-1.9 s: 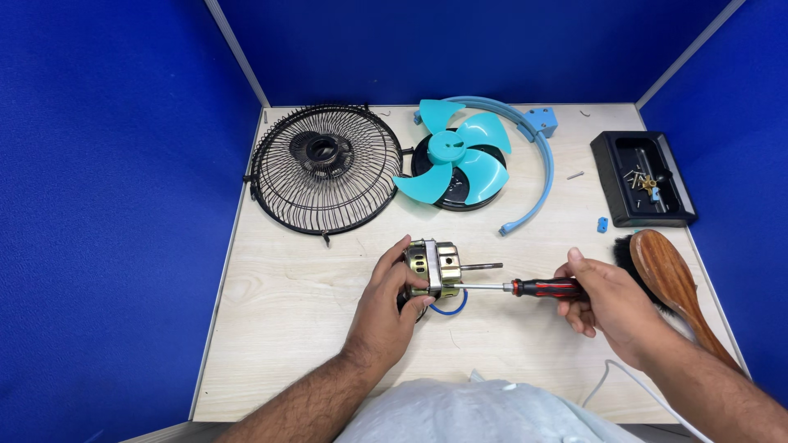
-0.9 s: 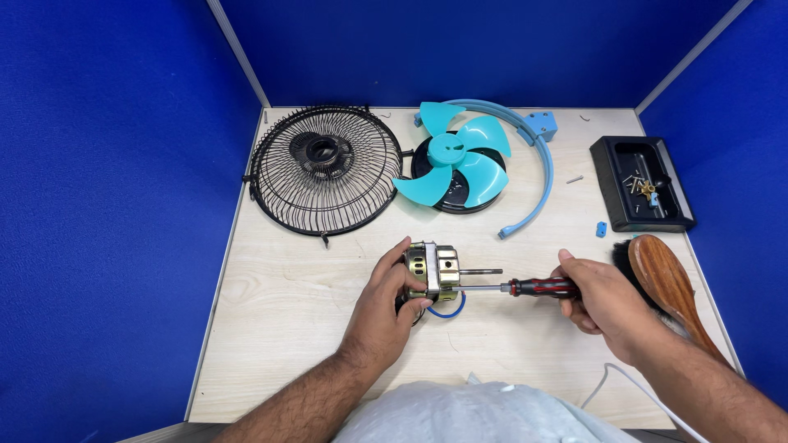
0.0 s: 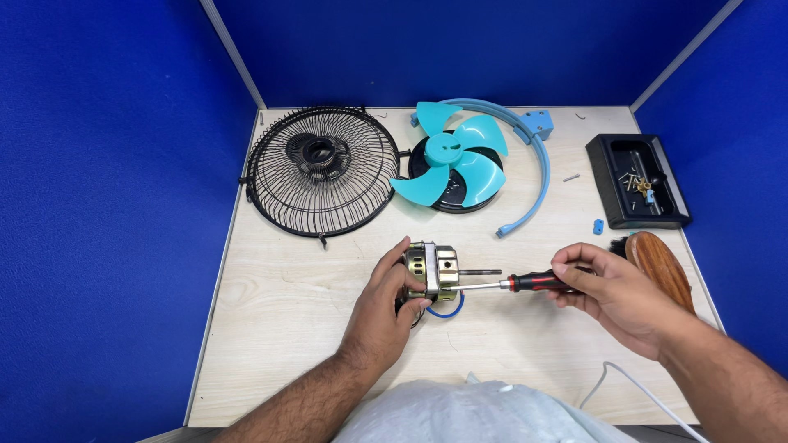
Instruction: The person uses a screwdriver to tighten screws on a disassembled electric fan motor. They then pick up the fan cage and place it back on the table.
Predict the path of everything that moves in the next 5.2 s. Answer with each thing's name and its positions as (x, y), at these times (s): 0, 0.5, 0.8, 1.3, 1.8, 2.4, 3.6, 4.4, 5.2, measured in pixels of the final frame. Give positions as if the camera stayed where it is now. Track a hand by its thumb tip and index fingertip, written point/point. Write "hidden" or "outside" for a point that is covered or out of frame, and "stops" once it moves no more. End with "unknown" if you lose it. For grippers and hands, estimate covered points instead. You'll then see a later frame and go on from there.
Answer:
red and black screwdriver: (520, 283) (520, 285) (521, 289) (520, 287) (524, 294) (522, 290) (521, 301) stops
left hand: (426, 302)/(418, 293) (426, 302)/(418, 293) (427, 302)/(419, 293) (427, 302)/(419, 293) (432, 296)/(418, 247) (432, 300)/(420, 246) (423, 299)/(417, 250) stops
right hand: (561, 261)/(555, 271) (554, 283)/(548, 271) (556, 266)/(553, 292) (549, 262)/(551, 285) (555, 266)/(558, 298) (559, 284)/(552, 284) (544, 301)/(546, 302) (560, 277)/(547, 294) (552, 284)/(545, 299)

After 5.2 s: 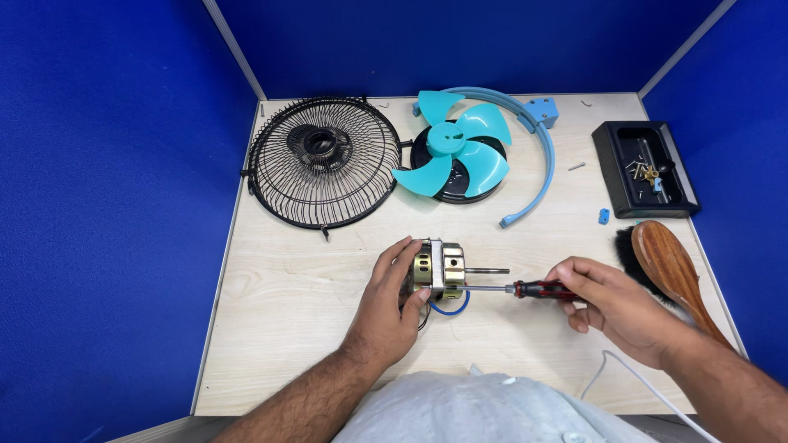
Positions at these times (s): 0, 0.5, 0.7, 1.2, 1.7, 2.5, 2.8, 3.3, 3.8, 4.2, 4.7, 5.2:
red and black screwdriver: (523, 289) (525, 293) (525, 292) (573, 266) (536, 258) (532, 263) stops
black wire fan cage with ring center: (324, 160) (324, 160) (324, 160) (324, 160) (324, 160) (324, 160) (324, 160) (324, 160) (324, 160) (324, 160) (328, 156) (316, 137)
left hand: (424, 293)/(420, 245) (424, 292)/(425, 243) (424, 292)/(425, 243) (429, 293)/(426, 242) (341, 283)/(324, 251) (336, 294)/(323, 257) (338, 298)/(325, 261) (337, 291)/(325, 253) (338, 272)/(287, 235) (370, 194)/(321, 141) (375, 218)/(326, 145) (377, 212)/(303, 139)
right hand: (556, 275)/(550, 290) (549, 295)/(535, 291) (550, 291)/(538, 292) (593, 283)/(591, 273) (545, 284)/(560, 263) (547, 281)/(561, 253) (549, 285)/(563, 258) stops

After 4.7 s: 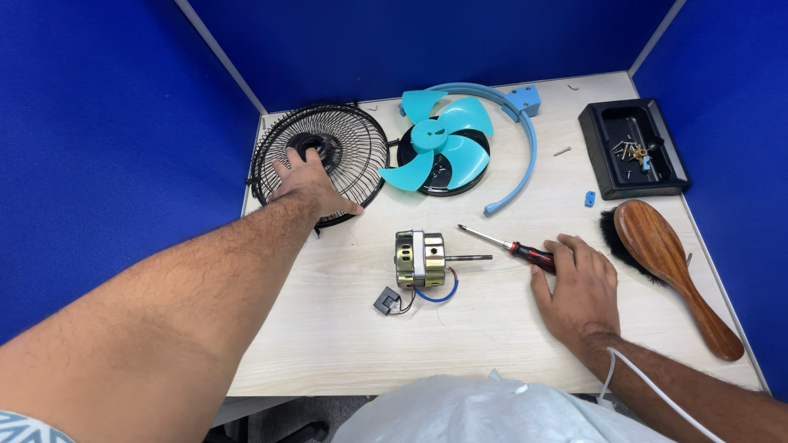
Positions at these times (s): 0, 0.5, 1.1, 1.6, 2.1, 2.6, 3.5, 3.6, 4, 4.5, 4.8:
black wire fan cage with ring center: (318, 161) (301, 143) (292, 272) (295, 280) (297, 268) stops
black wire fan cage with mounting hub: (319, 154) (319, 154) (319, 154) (319, 154) (319, 154) (325, 157) (318, 123) (318, 122) (312, 110) (305, 101) (296, 100)
left hand: (361, 216)/(311, 150) (357, 208)/(285, 146) (354, 345)/(275, 280) (356, 353)/(282, 291) (365, 303)/(280, 266) (364, 181)/(317, 158) (360, 183)/(306, 126) (361, 181)/(306, 126) (360, 177)/(303, 126) (357, 167)/(298, 119) (352, 165)/(298, 126)

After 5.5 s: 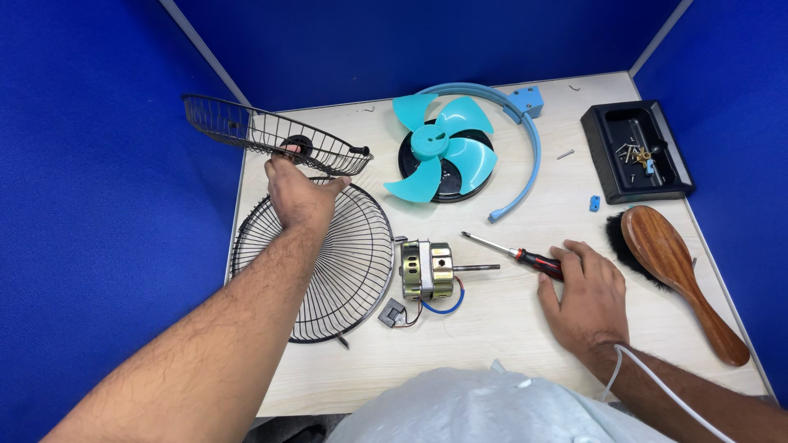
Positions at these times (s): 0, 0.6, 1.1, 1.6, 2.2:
black wire fan cage with mounting hub: (280, 137) (279, 148) (275, 166) (288, 204) (302, 175)
left hand: (348, 181)/(290, 163) (363, 194)/(277, 165) (357, 222)/(286, 178) (320, 233)/(306, 207) (301, 201)/(262, 203)
right hand: (543, 280)/(558, 251) (553, 277)/(571, 235) (340, 212)/(345, 205) (364, 211)/(364, 209) (393, 187)/(391, 181)

